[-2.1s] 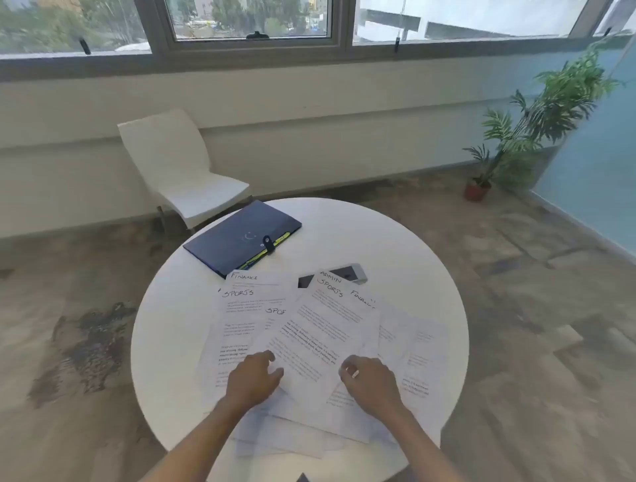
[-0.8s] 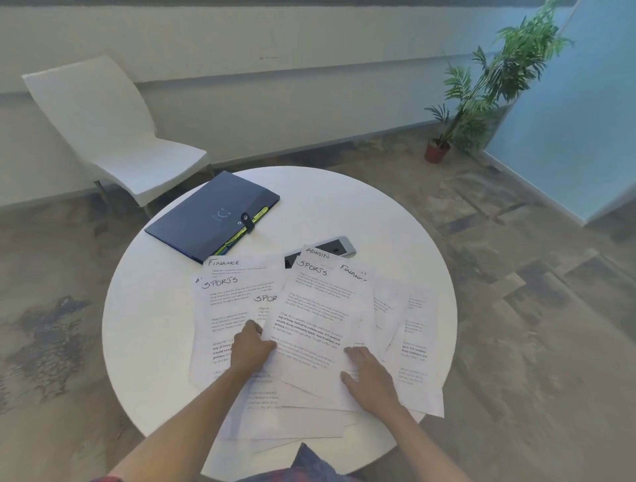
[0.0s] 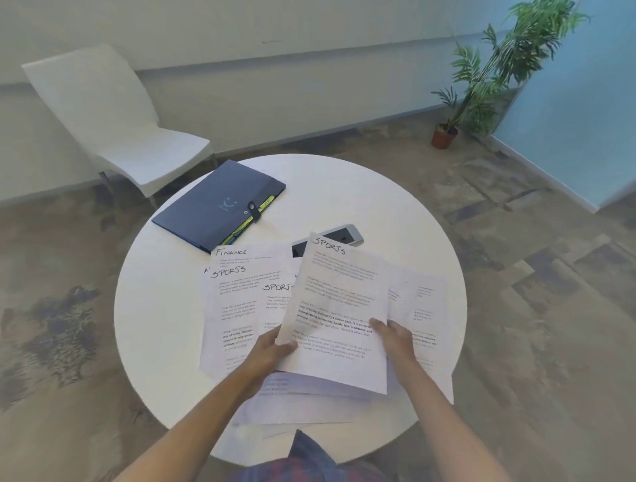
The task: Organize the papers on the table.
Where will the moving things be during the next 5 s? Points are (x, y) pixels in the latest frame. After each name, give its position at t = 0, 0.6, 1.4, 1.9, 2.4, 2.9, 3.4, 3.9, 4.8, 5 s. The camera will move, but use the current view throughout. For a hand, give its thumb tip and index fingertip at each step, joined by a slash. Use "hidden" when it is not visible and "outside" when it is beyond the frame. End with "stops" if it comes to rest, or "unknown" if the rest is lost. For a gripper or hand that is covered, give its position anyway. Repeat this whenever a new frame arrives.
stack of white SPORTS papers: (336, 313) (399, 322) (367, 315) (361, 311) (354, 314) (372, 311) (363, 306) (344, 283) (331, 286) (329, 291)
white SPORTS sheet: hidden (329, 315) (315, 299) hidden hidden hidden hidden hidden hidden hidden
white SPORTS sheet: (275, 328) (275, 328) (275, 328) (275, 328) (275, 328) (300, 349) (293, 329) (285, 285) hidden hidden
left hand: (302, 345)/(306, 331) (323, 333)/(292, 324) (313, 315)/(319, 303) (311, 295)/(325, 301) (300, 320)/(300, 314) (288, 349)/(250, 337) (268, 317)/(274, 321) (287, 275)/(297, 275) (302, 290)/(302, 278) (281, 282)/(285, 285)
right hand: (373, 324)/(374, 322) (428, 330)/(426, 322) (398, 316)/(394, 312) (383, 307)/(394, 290) (384, 313)/(380, 305) (402, 315)/(399, 307) (393, 307)/(388, 300) (377, 288)/(370, 279) (366, 281)/(360, 273) (366, 283)/(361, 274)

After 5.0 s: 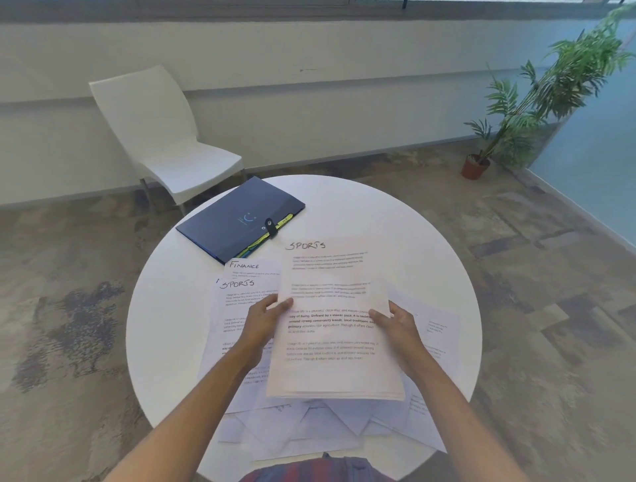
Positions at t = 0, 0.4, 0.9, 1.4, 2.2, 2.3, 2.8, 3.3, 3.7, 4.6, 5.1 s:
stack of white SPORTS papers: (333, 316) (358, 303) (355, 301) (337, 296) (327, 290) (326, 293) (323, 299) (322, 317) (327, 303) (317, 313) (289, 270)
white SPORTS sheet: (243, 333) (258, 338) (245, 337) (244, 315) (258, 294) hidden hidden hidden hidden hidden hidden
left hand: (285, 302)/(289, 305) (236, 326)/(202, 332) (216, 328)/(209, 334) (209, 298)/(214, 300) (267, 275)/(274, 266) (267, 276)/(274, 268) (289, 306)/(294, 297) (299, 297)/(303, 290) (304, 286)/(306, 271) (295, 301)/(294, 288) (257, 267)/(248, 255)
right hand: (371, 312)/(367, 302) (390, 304)/(388, 294) (387, 304)/(386, 294) (371, 295)/(367, 285) (367, 291)/(366, 278) (368, 293)/(366, 280) (361, 293)/(359, 283) (350, 292)/(354, 285) (360, 286)/(365, 277) (346, 307)/(349, 297) (362, 306)/(364, 299)

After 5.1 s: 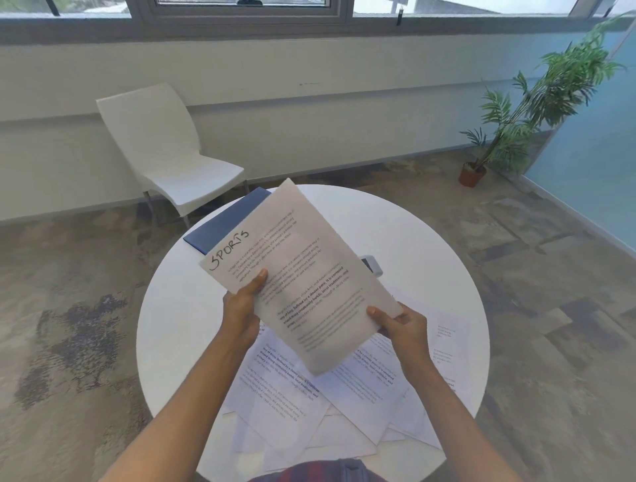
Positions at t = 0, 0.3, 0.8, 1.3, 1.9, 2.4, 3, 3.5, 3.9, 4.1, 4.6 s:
stack of white SPORTS papers: (300, 276) (312, 271) (327, 282) (319, 315) (326, 327) (333, 325) (340, 299) (337, 300) (341, 302) stops
left hand: (269, 273)/(260, 262) (277, 277)/(272, 263) (269, 292)/(271, 278) (272, 324)/(271, 315) (280, 284)/(281, 295) (292, 280)/(290, 284) (301, 300)/(309, 298) (290, 293)/(298, 295) (287, 290)/(287, 286) (288, 288)/(286, 283) (275, 276)/(284, 273)
right hand: (372, 310)/(374, 303) (361, 307)/(362, 296) (379, 302)/(381, 296) (364, 338)/(369, 328) (367, 306)/(372, 289) (355, 303)/(360, 322) (369, 296)/(364, 294) (374, 299)/(372, 299) (380, 300)/(379, 297) (376, 303)/(375, 298) (383, 303)/(383, 297)

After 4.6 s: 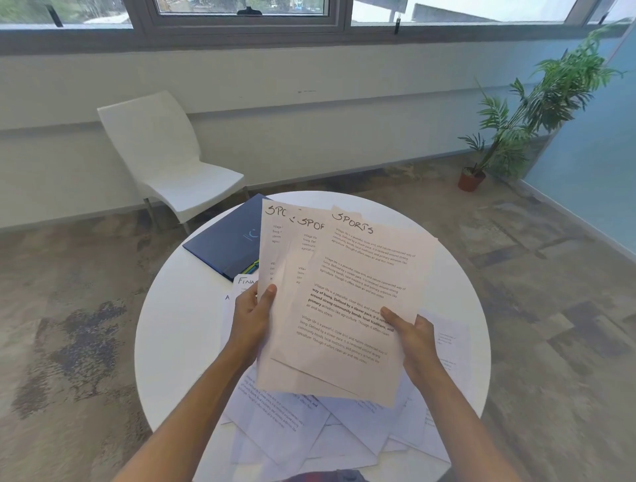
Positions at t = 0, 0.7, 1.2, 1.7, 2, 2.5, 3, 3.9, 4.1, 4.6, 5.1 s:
stack of white SPORTS papers: (343, 306) (341, 308) (335, 308) (339, 301) (340, 313) (341, 325) (344, 327) (339, 318) (338, 309) (332, 326) (330, 330)
left hand: (273, 284)/(282, 281) (281, 285)/(296, 290) (302, 307)/(301, 294) (314, 306)/(314, 291) (315, 299)/(318, 286) (318, 306)/(318, 291) (317, 302)/(319, 287) (316, 298)/(317, 288) (315, 297)/(315, 282) (311, 303)/(310, 288) (308, 321)/(307, 308)
right hand: (382, 310)/(382, 304) (375, 312)/(374, 301) (365, 306)/(367, 289) (361, 300)/(367, 286) (365, 295)/(372, 285) (370, 298)/(373, 293) (374, 304)/(378, 298) (368, 290)/(374, 285) (365, 292)/(371, 284) (355, 306)/(369, 279) (353, 315)/(360, 310)

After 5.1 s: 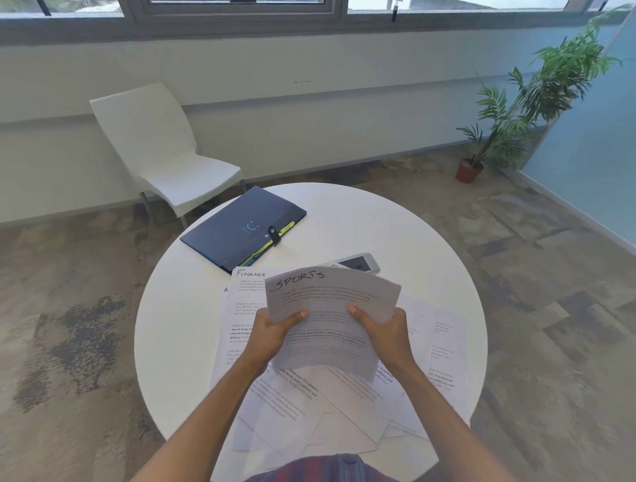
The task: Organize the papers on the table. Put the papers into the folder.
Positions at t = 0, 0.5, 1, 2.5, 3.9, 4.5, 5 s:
stack of white SPORTS papers: (329, 320) (322, 313) (318, 311) (317, 315) (338, 286) (315, 285) (325, 292)
left hand: (307, 311)/(305, 298) (298, 307)/(297, 302) (295, 307)/(299, 292) (268, 323)/(266, 314) (293, 285)/(298, 286) (286, 285)/(290, 281) (266, 248)/(267, 251)
right hand: (351, 305)/(358, 300) (348, 311)/(347, 314) (352, 310)/(348, 311) (361, 333)/(367, 323) (366, 282)/(364, 283) (342, 288)/(339, 288) (346, 299)/(343, 298)

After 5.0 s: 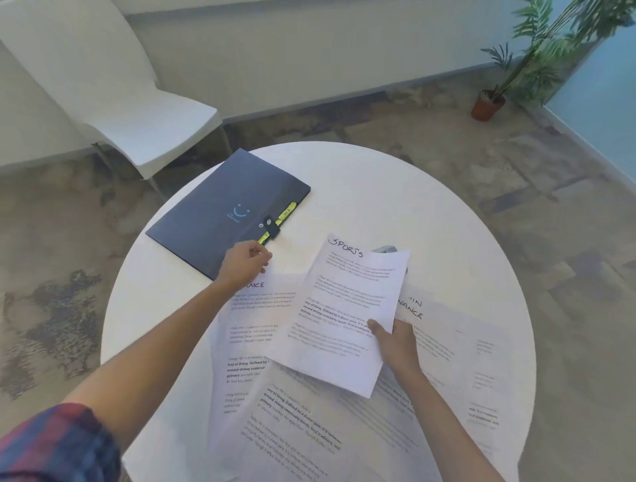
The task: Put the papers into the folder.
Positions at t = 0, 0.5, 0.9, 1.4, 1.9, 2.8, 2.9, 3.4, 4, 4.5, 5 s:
stack of white SPORTS papers: (343, 310) (339, 302) (342, 264) (337, 301) (338, 296) stops
left hand: (263, 251)/(264, 255) (262, 232)/(252, 235) (311, 272)/(317, 263) (305, 311)/(308, 292) (305, 318)/(309, 307) (246, 246)/(239, 248) (236, 243)/(227, 241) (256, 246)/(234, 221) (242, 229)/(260, 202) (241, 236)/(229, 228) (233, 258)/(243, 216)
right hand: (371, 322)/(367, 318) (368, 312)/(364, 312) (369, 293)/(363, 288) (370, 332)/(368, 324) (368, 328)/(361, 326) (369, 306)/(368, 305) (367, 305)/(367, 305) (363, 301)/(362, 302) stops

